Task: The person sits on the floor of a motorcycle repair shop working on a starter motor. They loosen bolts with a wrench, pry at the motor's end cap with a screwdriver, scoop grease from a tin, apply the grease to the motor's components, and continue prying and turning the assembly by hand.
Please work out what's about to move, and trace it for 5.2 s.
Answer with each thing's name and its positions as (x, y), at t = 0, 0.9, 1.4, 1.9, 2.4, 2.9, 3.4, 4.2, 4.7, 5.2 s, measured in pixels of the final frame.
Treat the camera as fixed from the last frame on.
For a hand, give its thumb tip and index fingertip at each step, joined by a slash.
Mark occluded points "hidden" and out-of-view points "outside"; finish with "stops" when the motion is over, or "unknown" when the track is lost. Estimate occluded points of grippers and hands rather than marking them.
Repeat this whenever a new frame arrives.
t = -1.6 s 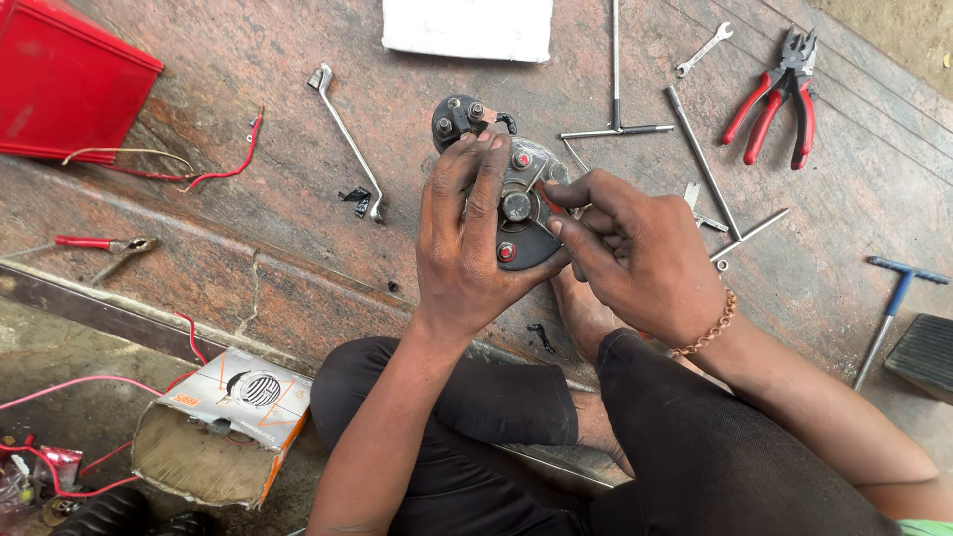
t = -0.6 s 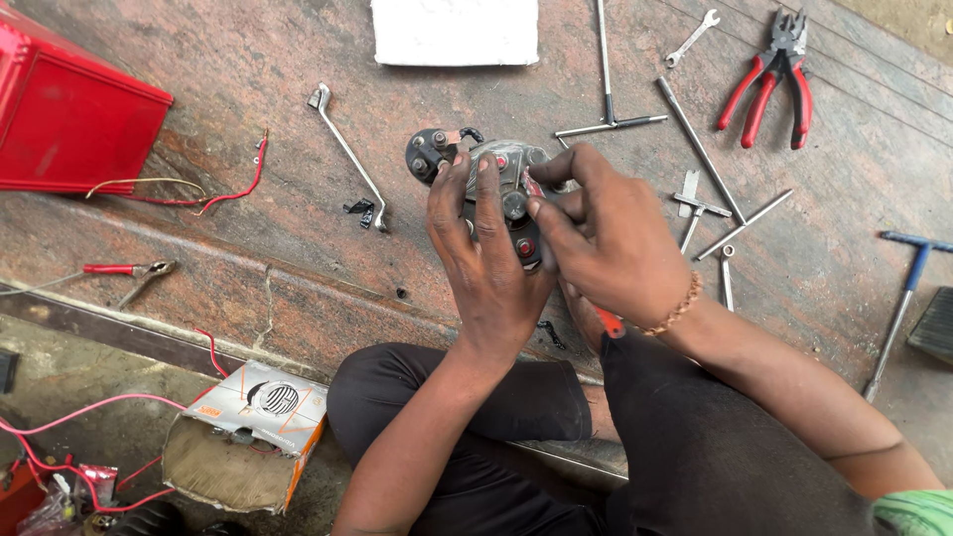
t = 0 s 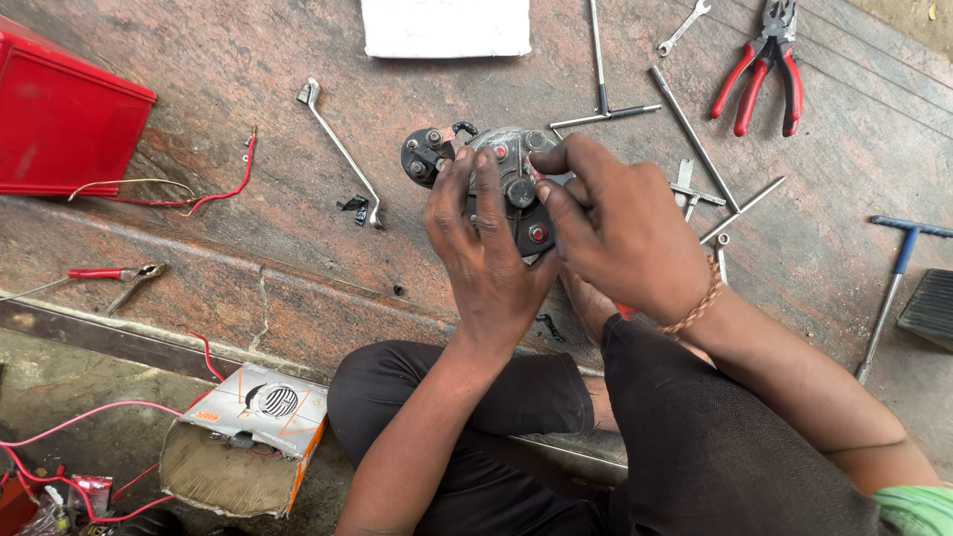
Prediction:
right hand: (549, 191)/(546, 160) (533, 171)/(542, 150) (528, 157)/(538, 143) (541, 189)/(553, 171) (542, 176)/(547, 162) (541, 182)/(546, 162) (541, 180)/(545, 161) (537, 170)/(543, 151) (539, 174)/(540, 153) (533, 163)/(533, 141)

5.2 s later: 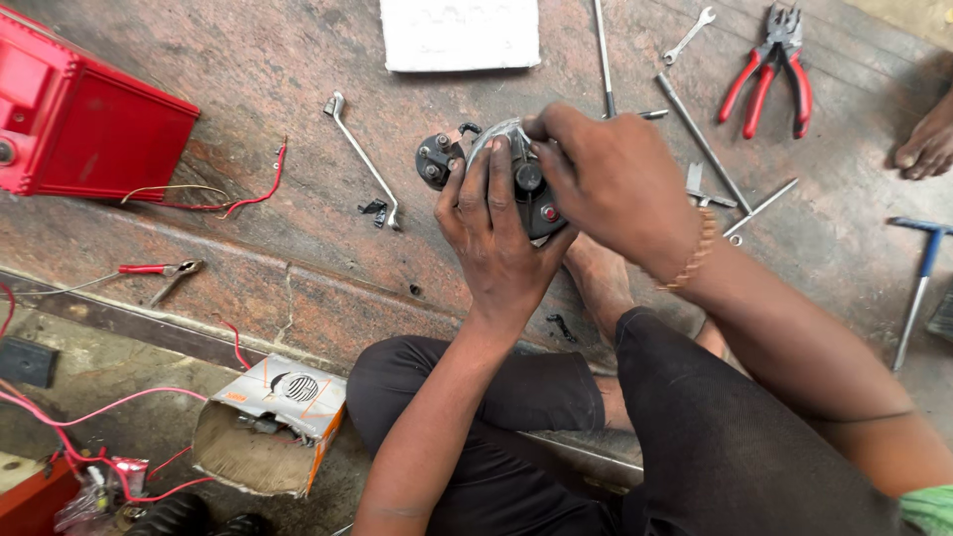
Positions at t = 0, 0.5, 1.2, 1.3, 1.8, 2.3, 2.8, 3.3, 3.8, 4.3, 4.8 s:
left hand: (586, 218)/(501, 153) (585, 220)/(504, 155) (583, 230)/(507, 121) (582, 232)/(503, 124) stops

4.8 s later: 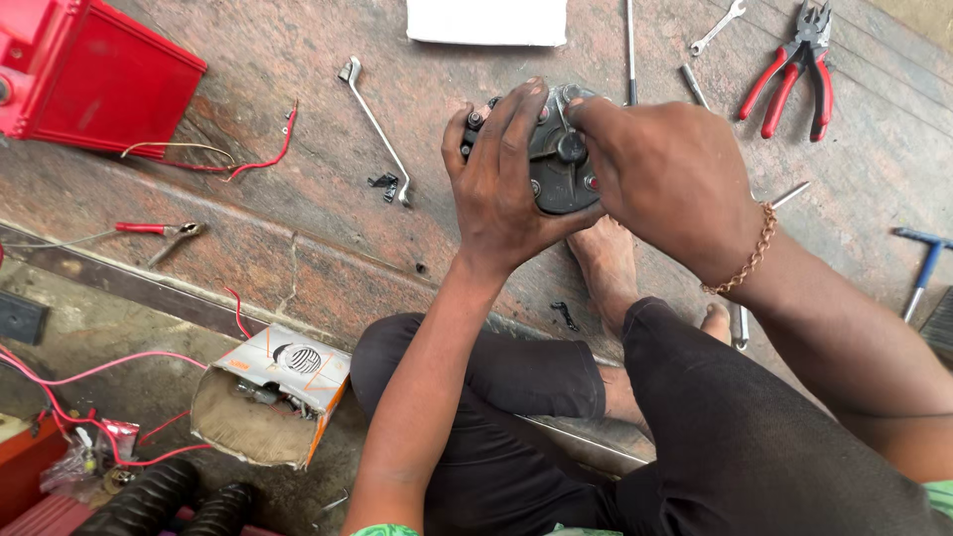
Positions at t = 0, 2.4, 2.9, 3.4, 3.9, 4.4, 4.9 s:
black starter motor: (564, 152) (515, 367) (515, 367) (515, 367) (515, 367) (558, 128) (550, 131)
red-orange hacksaw blade piece: hidden hidden hidden hidden (634, 35) (581, 89) hidden
left hand: (619, 203)/(536, 99) outside outside outside (521, 227)/(460, 193) (493, 88)/(508, 74) (493, 98)/(503, 80)

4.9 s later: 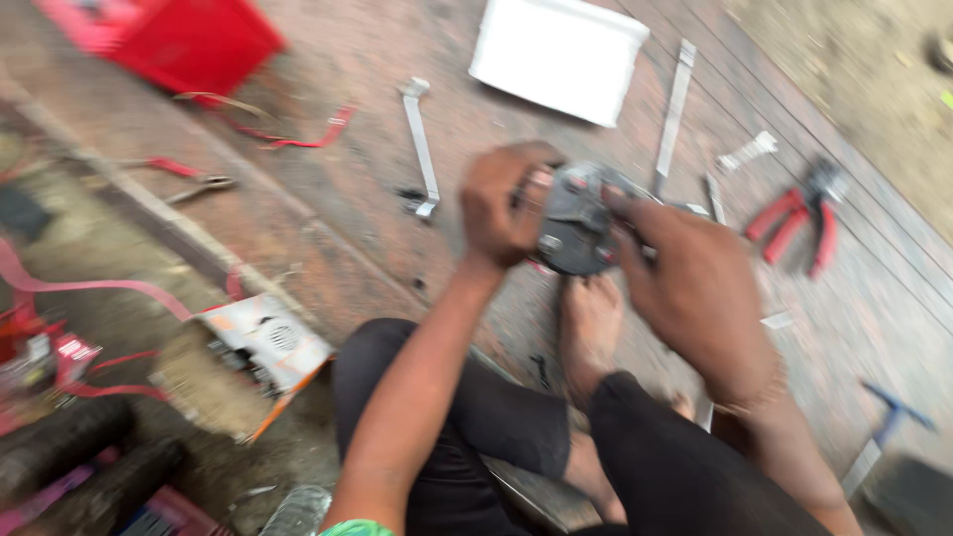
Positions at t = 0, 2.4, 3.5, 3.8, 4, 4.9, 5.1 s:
black starter motor: (581, 220) (551, 191) (572, 204) (560, 203) (563, 199) (561, 195) (567, 191)
left hand: (540, 177)/(552, 163) outside (519, 162)/(511, 143) (520, 158)/(511, 141) (525, 145)/(514, 140) (527, 146)/(513, 127) (522, 141)/(495, 94)
right hand: (619, 234)/(613, 197) (682, 135)/(656, 131) (631, 213)/(631, 181) (626, 213)/(619, 184) (620, 215)/(613, 177) (619, 215)/(609, 158) (615, 200)/(605, 161)

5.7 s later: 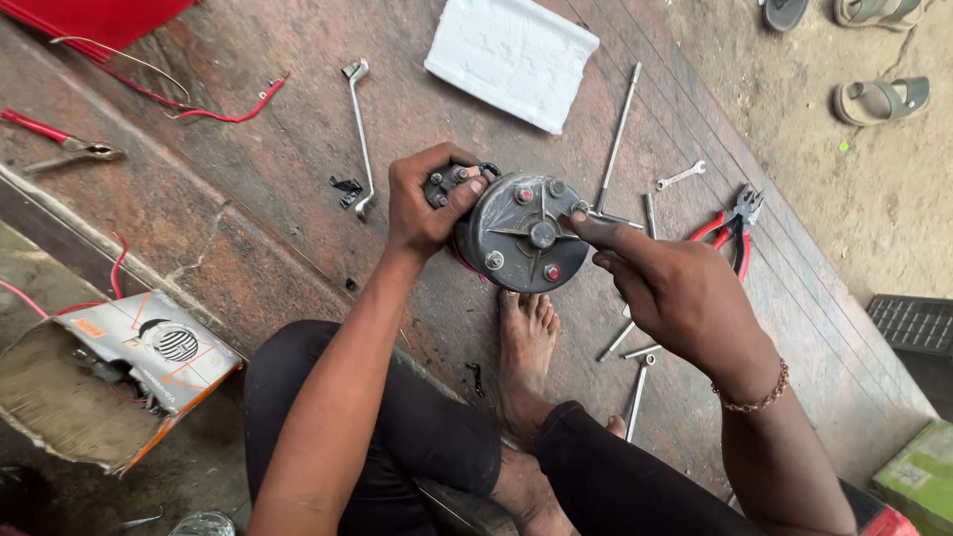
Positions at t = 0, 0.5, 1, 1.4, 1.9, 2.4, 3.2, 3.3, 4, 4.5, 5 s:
black starter motor: (524, 232) (515, 238) (515, 237) (513, 238) (513, 230) (512, 239) (502, 289) (502, 287) (514, 273) (526, 268) (533, 261)
red-orange hacksaw blade piece: (572, 226) (555, 221) (554, 217) (554, 214) (553, 210) (612, 235) (684, 230) (680, 232) (579, 306) (579, 299) (584, 293)
left hand: (479, 183)/(474, 174) (473, 182)/(471, 176) (472, 183)/(466, 174) (468, 181)/(463, 173) (466, 188)/(456, 177) (466, 190)/(462, 179) (481, 219)/(485, 207) (480, 217)/(485, 204) (486, 204)/(479, 195) (494, 200)/(488, 193) (498, 200)/(491, 189)
right hand: (603, 267)/(576, 220) (587, 263)/(568, 223) (611, 261)/(565, 229) (592, 255)/(566, 225) (585, 249)/(566, 219) (635, 274)/(615, 222) (689, 266)/(695, 215) (687, 272)/(693, 223) (610, 341)/(606, 318) (609, 329)/(609, 309) (614, 319)/(616, 304)

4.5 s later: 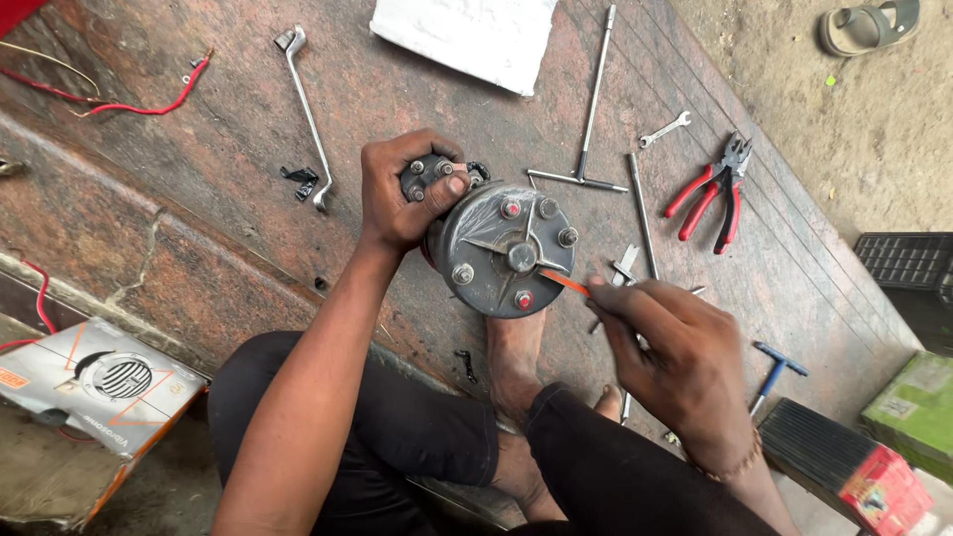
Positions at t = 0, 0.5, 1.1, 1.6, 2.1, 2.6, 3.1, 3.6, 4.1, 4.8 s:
black starter motor: (506, 250) (511, 244) (513, 243) (515, 243) (508, 256) (530, 264) (533, 268) (533, 266) (531, 266) (521, 246)
red-orange hacksaw blade piece: (566, 283) (571, 275) (571, 261) (567, 261) (557, 262) (577, 270) (576, 265) (590, 271) (585, 274) (599, 277)
left hand: (462, 181)/(456, 170) (467, 180)/(459, 166) (470, 177)/(463, 161) (473, 181)/(466, 162) (525, 235)/(528, 170) (555, 214)/(562, 197) (527, 215)/(556, 192) (529, 215)/(556, 189) (527, 212)/(553, 186) (524, 196)/(553, 173)
right hand: (600, 313)/(599, 293) (605, 301)/(606, 285) (610, 292)/(607, 279) (604, 308)/(597, 265) (621, 309)/(566, 276) (606, 291)/(611, 289) (606, 282)/(609, 282) (612, 284)/(611, 280) (603, 285)/(609, 281) (607, 301)/(594, 284)

